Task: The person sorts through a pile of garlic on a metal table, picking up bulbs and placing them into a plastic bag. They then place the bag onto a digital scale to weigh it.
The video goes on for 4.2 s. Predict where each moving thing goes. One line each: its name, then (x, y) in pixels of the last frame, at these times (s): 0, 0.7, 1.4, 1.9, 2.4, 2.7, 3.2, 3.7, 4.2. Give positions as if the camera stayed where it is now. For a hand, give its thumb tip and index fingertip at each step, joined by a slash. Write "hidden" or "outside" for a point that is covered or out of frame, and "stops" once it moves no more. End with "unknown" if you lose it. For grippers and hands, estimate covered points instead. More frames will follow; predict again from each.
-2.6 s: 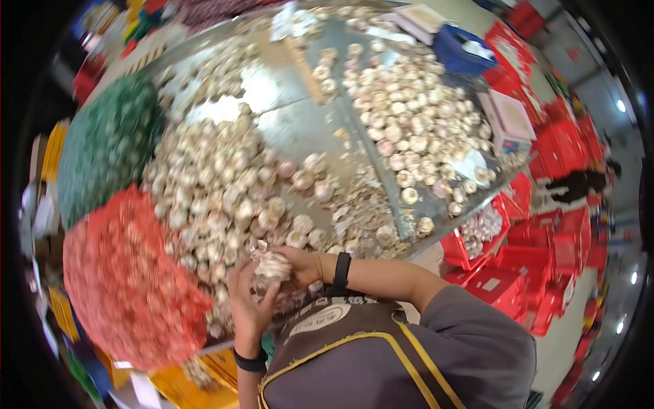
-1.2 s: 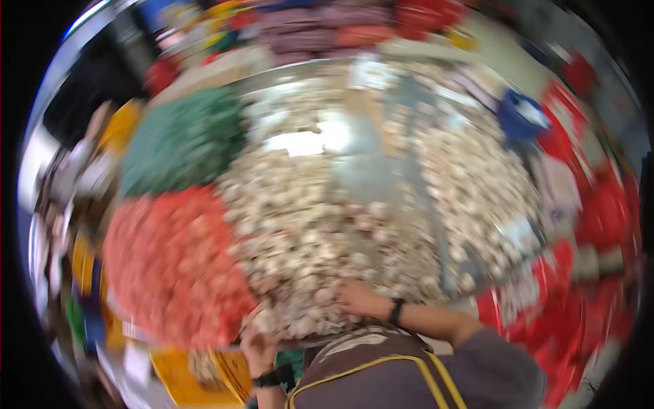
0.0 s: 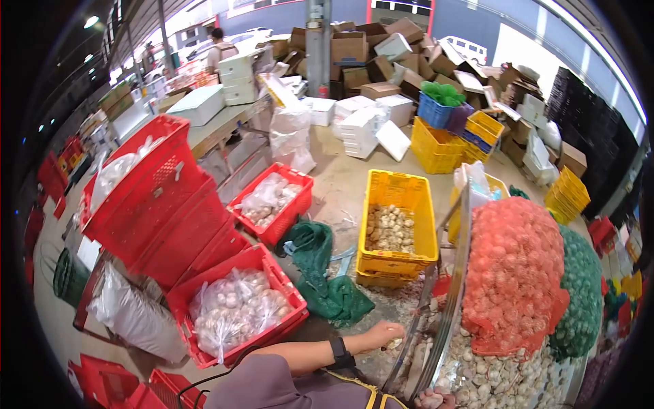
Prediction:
pair of garlic bulbs: hidden (345, 375) (333, 380) (291, 390) (304, 396) (336, 402) outside outside outside
left hand: (403, 333)/(402, 341) (299, 347)/(302, 341) outside/(234, 401) unknown
right hand: (446, 394)/(437, 389) (350, 367)/(340, 359) (342, 373)/(326, 375) (292, 379)/(279, 386) (297, 374)/(284, 381) (345, 385)/(327, 387) outside/(374, 407) outside outside

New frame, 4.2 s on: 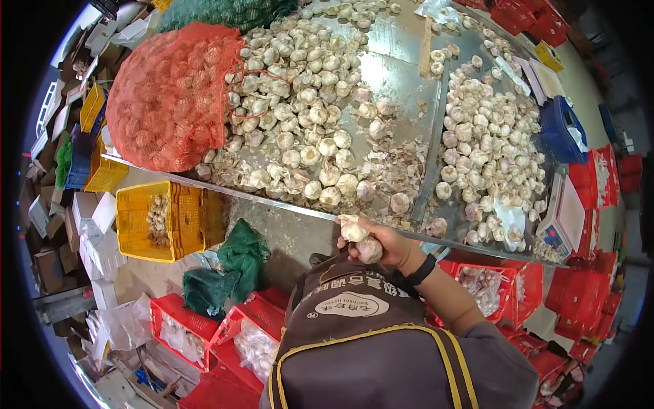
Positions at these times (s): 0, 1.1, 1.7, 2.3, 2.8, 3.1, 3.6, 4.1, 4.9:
pair of garlic bulbs: (362, 240) (410, 193) (386, 172) (420, 178) (473, 198) (487, 205) (484, 204) (502, 190) hidden
garlic bulb with loose skin: hidden hidden hidden hidden hidden hidden hidden (499, 138) (409, 141)
right hand: (361, 218)/(340, 228) (417, 175)/(395, 170) (391, 155)/(374, 150) (425, 165)/(414, 155) (476, 188)/(464, 177) (489, 195)/(477, 186) (488, 194)/(475, 184) (512, 184)/(499, 171) (458, 181)/(463, 156)

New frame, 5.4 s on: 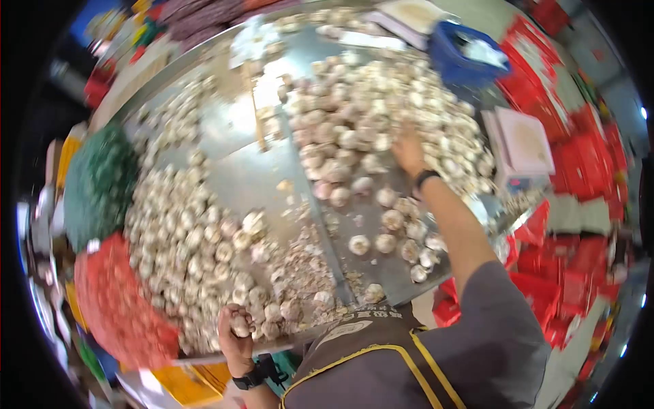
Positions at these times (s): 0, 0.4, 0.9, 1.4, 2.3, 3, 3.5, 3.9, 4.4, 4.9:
garlic bulb with loose skin: (240, 325) (219, 384) (196, 381) (171, 401) hidden hidden hidden hidden hidden hidden
pair of garlic bulbs: hidden hidden hidden hidden (186, 344) (199, 357) (239, 334) (299, 213) hidden hidden
pair of garlic bulbs: hidden hidden hidden hidden (222, 305) (229, 322) (266, 277) (310, 227) hidden hidden
left hand: (228, 310)/(234, 308) (206, 381)/(209, 372) (187, 381)/(186, 366) (177, 407)/(177, 402) (188, 340)/(188, 334) (195, 360)/(192, 339) (222, 344)/(209, 332) (213, 332)/(205, 323) (210, 330)/(204, 321) (240, 335)/(230, 328)
right hand: (393, 145)/(393, 129) (361, 176)/(367, 158) (234, 334)/(225, 328) (241, 326)/(233, 318) (220, 305)/(220, 297) (227, 324)/(214, 310) (233, 299)/(228, 314) (311, 207)/(282, 201) (261, 300)/(251, 286) (239, 309)/(231, 298)

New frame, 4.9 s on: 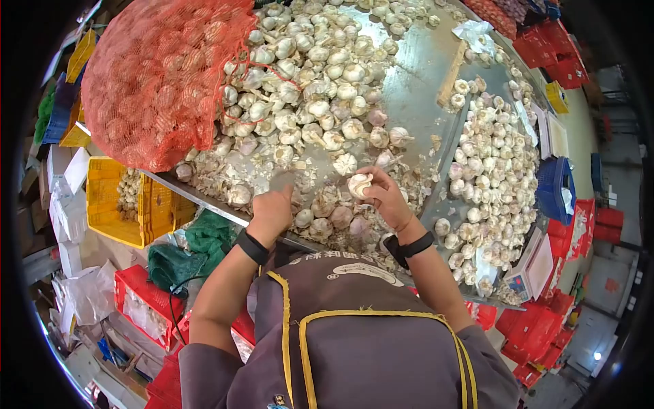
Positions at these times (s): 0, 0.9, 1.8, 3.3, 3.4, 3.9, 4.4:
handful of garlic bulbs: hidden (256, 225) (256, 231) (270, 196) (295, 210) (483, 175) hidden
white garlic bulb: (360, 185) (362, 178) hidden (332, 233) (326, 241) (479, 212) hidden
left hand: (290, 210)/(284, 194) (236, 205)/(268, 202) (262, 247)/(244, 213) (269, 215)/(273, 176) (294, 226)/(298, 191) (265, 209)/(260, 191) (284, 203)/(281, 188)
right hand: (365, 191)/(358, 173) (373, 179)/(360, 164) (262, 225)/(258, 221) (324, 194)/(298, 200) (315, 194)/(288, 213) (494, 196)/(475, 171) (348, 227)/(338, 210)

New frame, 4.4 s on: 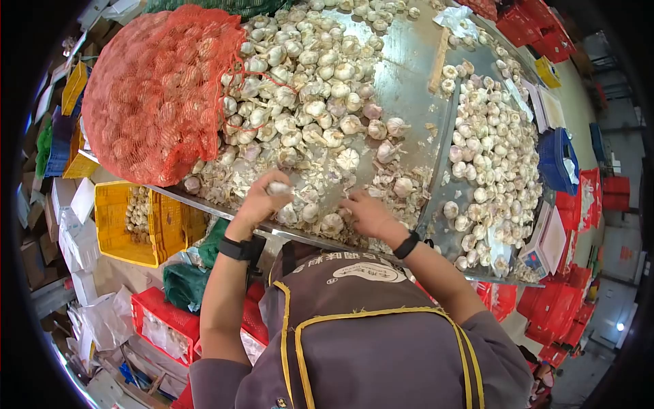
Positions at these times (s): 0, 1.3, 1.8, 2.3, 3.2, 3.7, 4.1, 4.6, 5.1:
handful of garlic bulbs: (278, 191) (389, 211) hidden hidden hidden hidden hidden hidden hidden
pair of garlic bulbs: hidden hidden hidden (377, 113) (385, 111) (432, 151) hidden hidden hidden
white garlic bulb: hidden hidden hidden hidden (344, 106) (420, 147) hidden hidden hidden
white garlic bulb: hidden hidden hidden hidden (359, 103) (359, 103) (359, 103) (369, 104) (391, 169)
left hand: (293, 200)/(288, 186) (388, 226)/(394, 198) (354, 114)/(356, 102) (335, 129)/(339, 118) (346, 117)/(345, 94) (405, 137)/(410, 115) (337, 108)/(343, 94) (348, 128)/(340, 116) (376, 119)/(380, 117)
right hand: (357, 219)/(346, 203) (398, 188)/(370, 195) (513, 173)/(498, 150) (375, 116)/(375, 105) (379, 103)/(374, 95) (453, 137)/(426, 125) (474, 133)/(459, 119) (369, 109)/(366, 101) (399, 143)/(374, 144)

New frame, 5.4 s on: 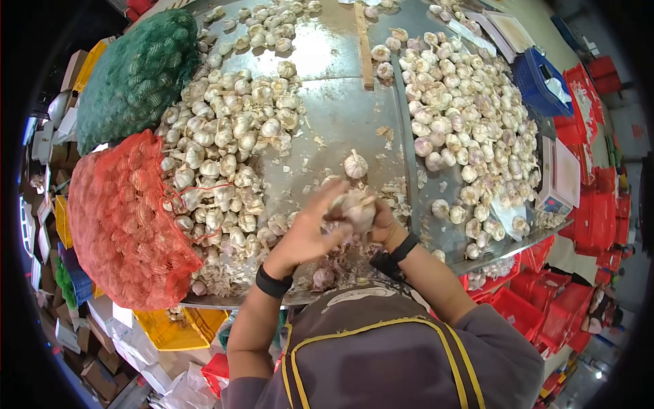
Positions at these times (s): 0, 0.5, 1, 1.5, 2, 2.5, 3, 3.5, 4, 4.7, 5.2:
white garlic bulb: (356, 166) (356, 166) (362, 165) (402, 218) (397, 231) (392, 245) (498, 174) hidden hidden hidden hidden
white garlic bulb: hidden (378, 214) (378, 214) (378, 214) (348, 190) (380, 214) (493, 156) hidden hidden hidden hidden
handful of garlic bulbs: hidden (338, 186) (299, 221) (291, 229) (289, 268) (353, 234) (457, 199) (459, 188) (441, 208) (231, 346) hidden
white garlic bulb: hidden hidden hidden hidden hidden hidden hidden hidden hidden (394, 208) (407, 204)
left hand: (345, 223)/(344, 186) (335, 197)/(336, 174) (311, 222)/(306, 211) (296, 239)/(286, 226) (292, 274)/(296, 241) (364, 241)/(353, 212) (470, 178)/(464, 172) (460, 182)/(458, 185) (451, 207)/(442, 190) (210, 350)/(213, 333) (311, 290)/(295, 280)
right hand: (376, 186)/(341, 191) (397, 153)/(392, 139) (365, 166)/(363, 147) (394, 201)/(386, 188) (351, 207)/(341, 183) (404, 206)/(371, 216) (497, 186)/(511, 153) (483, 186)/(485, 154) (479, 134)/(483, 120) (402, 216)/(389, 199) (402, 197)/(395, 195)

